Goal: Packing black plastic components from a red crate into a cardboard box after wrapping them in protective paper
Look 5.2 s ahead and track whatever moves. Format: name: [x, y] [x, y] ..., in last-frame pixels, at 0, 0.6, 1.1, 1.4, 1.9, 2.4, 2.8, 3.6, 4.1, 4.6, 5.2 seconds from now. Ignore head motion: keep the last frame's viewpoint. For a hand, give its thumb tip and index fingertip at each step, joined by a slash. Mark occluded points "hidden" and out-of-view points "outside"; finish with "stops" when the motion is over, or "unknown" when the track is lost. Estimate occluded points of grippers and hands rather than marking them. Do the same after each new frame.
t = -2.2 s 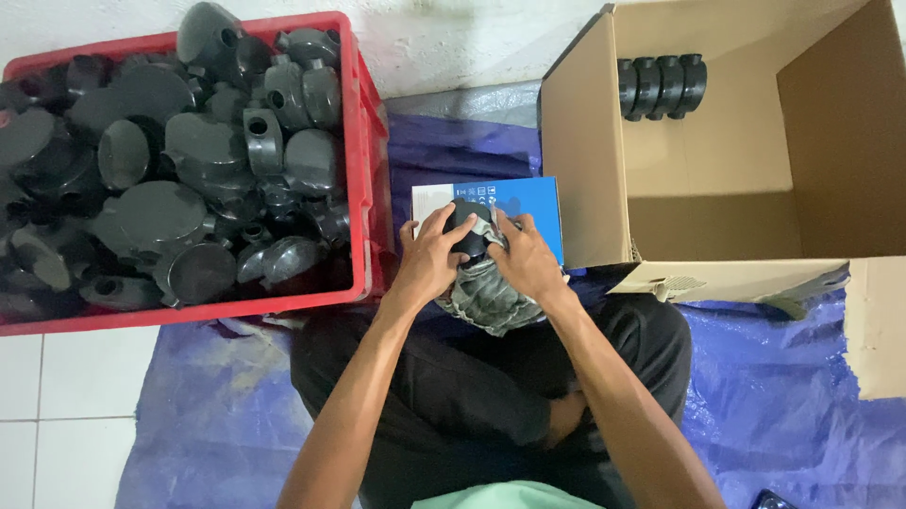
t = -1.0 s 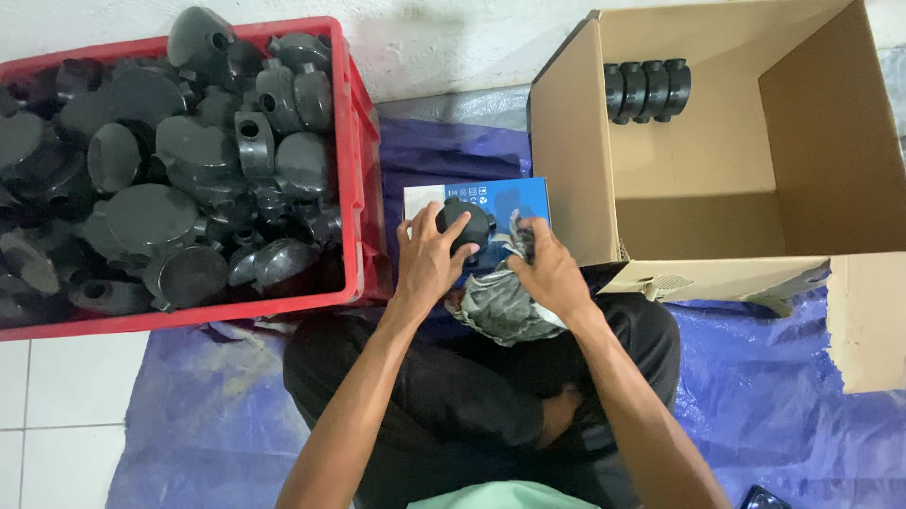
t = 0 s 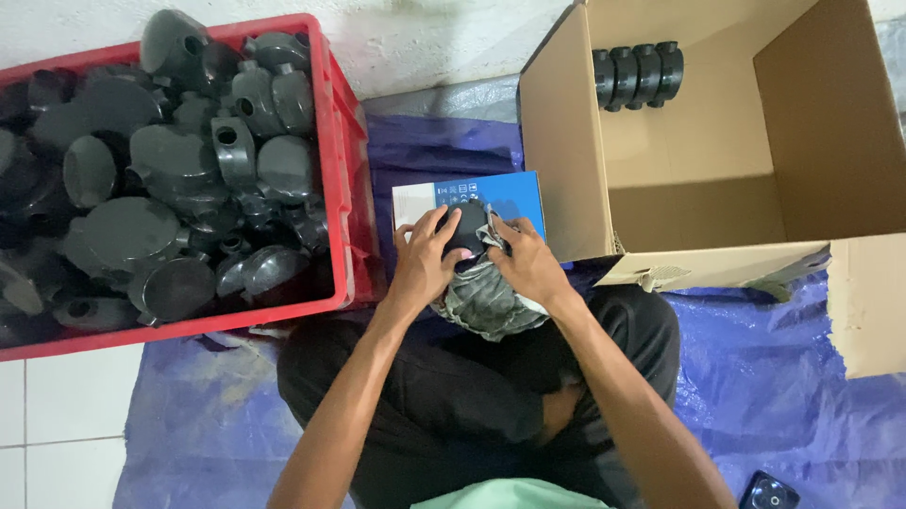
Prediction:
crumpled grey rag: [488, 297] [494, 306] [522, 296] [505, 287] [509, 289] [503, 293] [502, 305] [504, 308] [497, 308] [497, 302] [510, 311]
left hand: [468, 255]/[460, 214] [463, 254]/[468, 213] [478, 262]/[474, 221] [469, 262]/[476, 222] [469, 263]/[476, 225] [468, 264]/[476, 227] [467, 263]/[479, 225] [469, 262]/[479, 223] [469, 263]/[465, 215] [468, 264]/[464, 217] [462, 261]/[490, 210]
right hand: [492, 250]/[491, 219] [497, 260]/[496, 230] [517, 247]/[515, 216] [496, 241]/[485, 213] [497, 243]/[490, 216] [499, 257]/[493, 218] [503, 275]/[497, 234] [506, 263]/[501, 233] [489, 274]/[487, 230] [497, 265]/[497, 220] [514, 276]/[506, 239]

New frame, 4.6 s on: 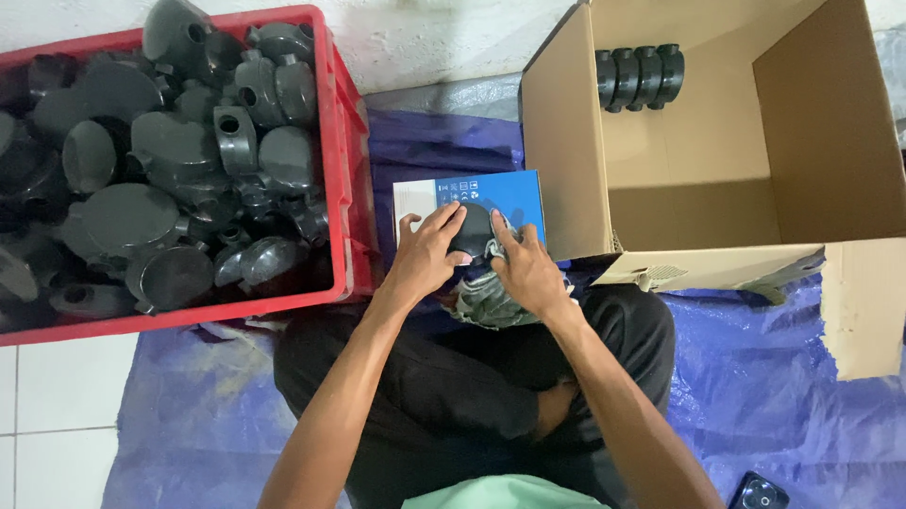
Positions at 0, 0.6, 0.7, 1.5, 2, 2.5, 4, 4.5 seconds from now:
crumpled grey rag: [495, 297] [508, 306] [511, 306] [485, 300] [490, 303] [483, 304] [478, 329] [488, 329]
left hand: [467, 259]/[465, 212] [461, 256]/[490, 206] [460, 252]/[490, 207] [468, 252]/[471, 193] [479, 245]/[484, 190] [493, 265]/[468, 201] [464, 251]/[455, 188] [463, 261]/[458, 195]
right hand: [497, 261]/[497, 216] [512, 272]/[505, 235] [521, 270]/[519, 234] [490, 263]/[490, 219] [491, 271]/[502, 221] [486, 270]/[489, 221] [491, 291]/[486, 249] [502, 275]/[489, 241]

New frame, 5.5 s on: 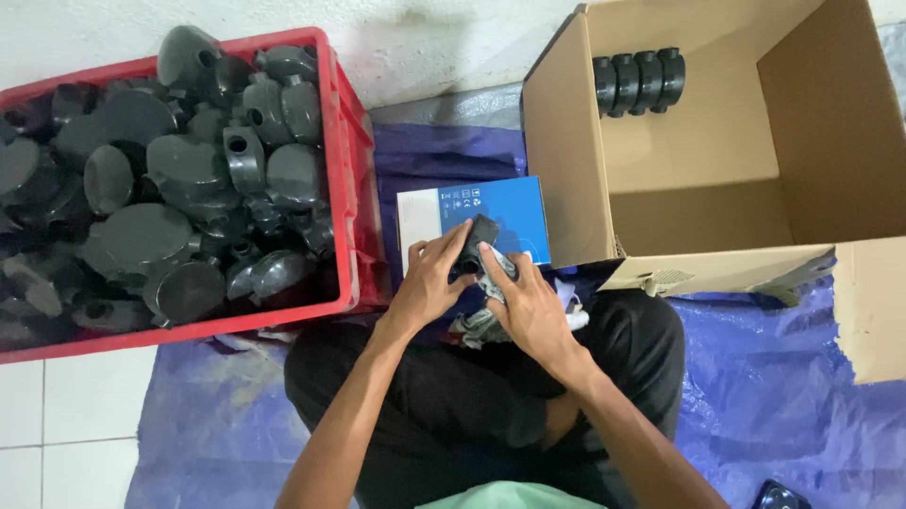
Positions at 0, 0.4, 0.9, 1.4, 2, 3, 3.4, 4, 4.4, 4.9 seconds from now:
round black plastic junction box: [477, 245] [472, 240] [473, 246] [468, 243] [476, 233] [475, 248] [468, 256] [460, 258] [461, 257] [467, 255]
crumpled grey rag: [493, 317] [490, 301] [496, 290] [501, 281] [503, 281] [498, 284] [489, 298] stops
left hand: [476, 278]/[470, 222] [476, 270]/[459, 219] [479, 271]/[460, 225] [476, 267]/[450, 224] [478, 257]/[462, 218] [453, 278]/[476, 220] [441, 272]/[470, 238] [439, 279]/[458, 247] [439, 286]/[457, 247] [439, 283]/[463, 239]
right hand: [492, 301]/[481, 250] [480, 288]/[473, 234] [488, 273]/[481, 224] [478, 262]/[473, 228] [497, 249]/[485, 218] [493, 262]/[484, 220] [481, 274]/[473, 236] [479, 268]/[467, 229] [477, 275]/[462, 233] [482, 272]/[477, 228]

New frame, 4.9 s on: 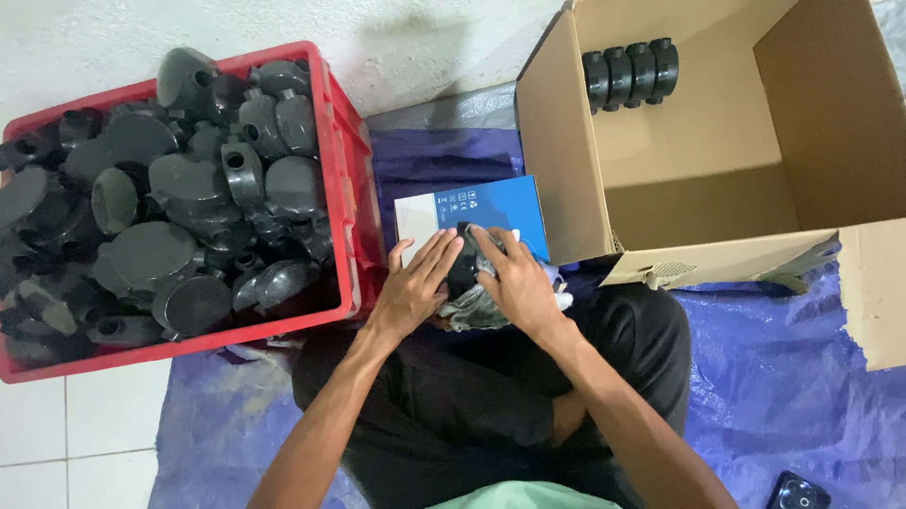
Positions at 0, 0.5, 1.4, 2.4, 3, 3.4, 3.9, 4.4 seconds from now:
crumpled grey rag: [486, 301] [482, 307] [490, 313] [477, 293] [489, 323] [491, 319] [492, 290] [487, 305]
left hand: [440, 286]/[460, 242] [446, 272]/[460, 247] [476, 285]/[437, 232] [459, 288]/[445, 226] [471, 283]/[447, 227] [471, 283]/[446, 230] [453, 281]/[445, 232] [474, 277]/[442, 228]
right hand: [481, 274]/[473, 231] [478, 273]/[473, 234] [486, 280]/[477, 244] [459, 283]/[467, 248] [487, 281]/[478, 260] [492, 276]/[481, 256] [462, 237]/[456, 222] [492, 269]/[491, 234]

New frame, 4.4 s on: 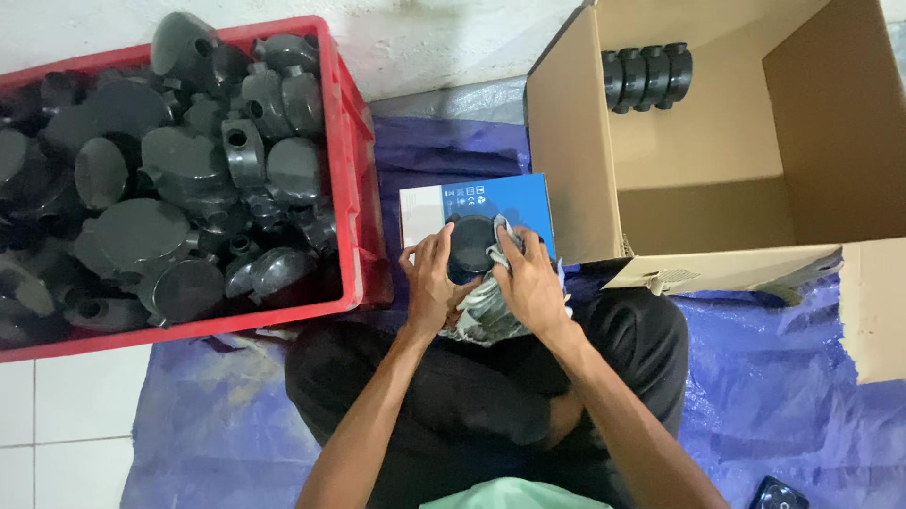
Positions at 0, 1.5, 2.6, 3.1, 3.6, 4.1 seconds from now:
round black plastic junction box: [473, 245] [475, 243] [472, 242] [466, 234] [507, 262] [596, 247]
crumpled grey rag: [495, 304] [506, 292] [486, 334] [500, 291] [502, 352] [502, 352]
left hand: [479, 274]/[451, 223] [475, 279]/[455, 218] [473, 278]/[451, 219] [477, 267]/[440, 214] [499, 303]/[476, 244] [605, 297]/[595, 209]
right hand: [500, 267]/[500, 232] [506, 251]/[498, 219] [497, 286]/[499, 254] [512, 297]/[523, 261] [529, 266]/[535, 241] [630, 245]/[585, 233]

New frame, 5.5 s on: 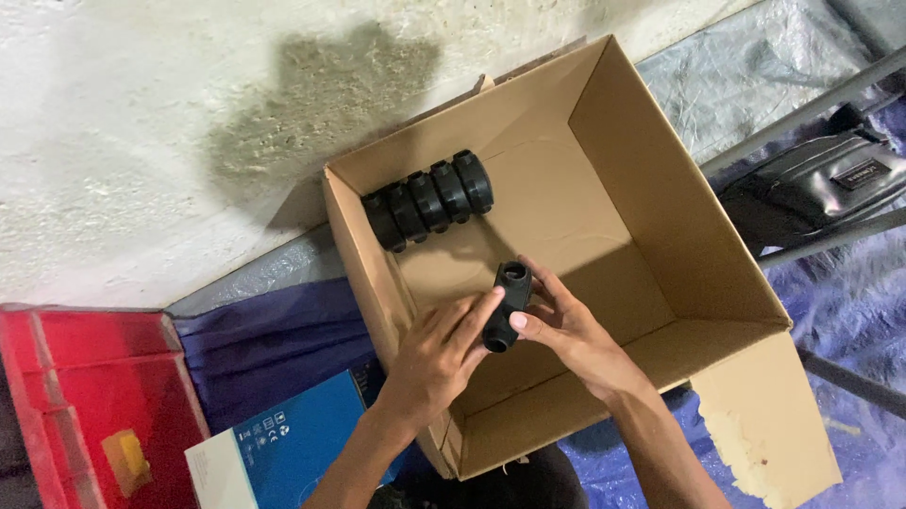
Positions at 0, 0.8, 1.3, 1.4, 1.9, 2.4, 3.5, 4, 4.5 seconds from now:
round black plastic junction box: [507, 305] [514, 284] [515, 163] [509, 155] [506, 149] [512, 149] [226, 380] stops
left hand: [488, 341]/[497, 292] [513, 283]/[481, 249] [524, 194]/[509, 218] [516, 188]/[503, 210] [492, 206]/[477, 165] [481, 203]/[475, 159] [485, 232]/[471, 180] outside/[243, 475] outside
right hand: [516, 317]/[515, 259] [505, 341]/[508, 304] [517, 214]/[534, 194] [514, 208]/[529, 188] [505, 192]/[506, 172] [499, 181]/[508, 153] [505, 205]/[530, 159] [305, 502]/[304, 437] outside

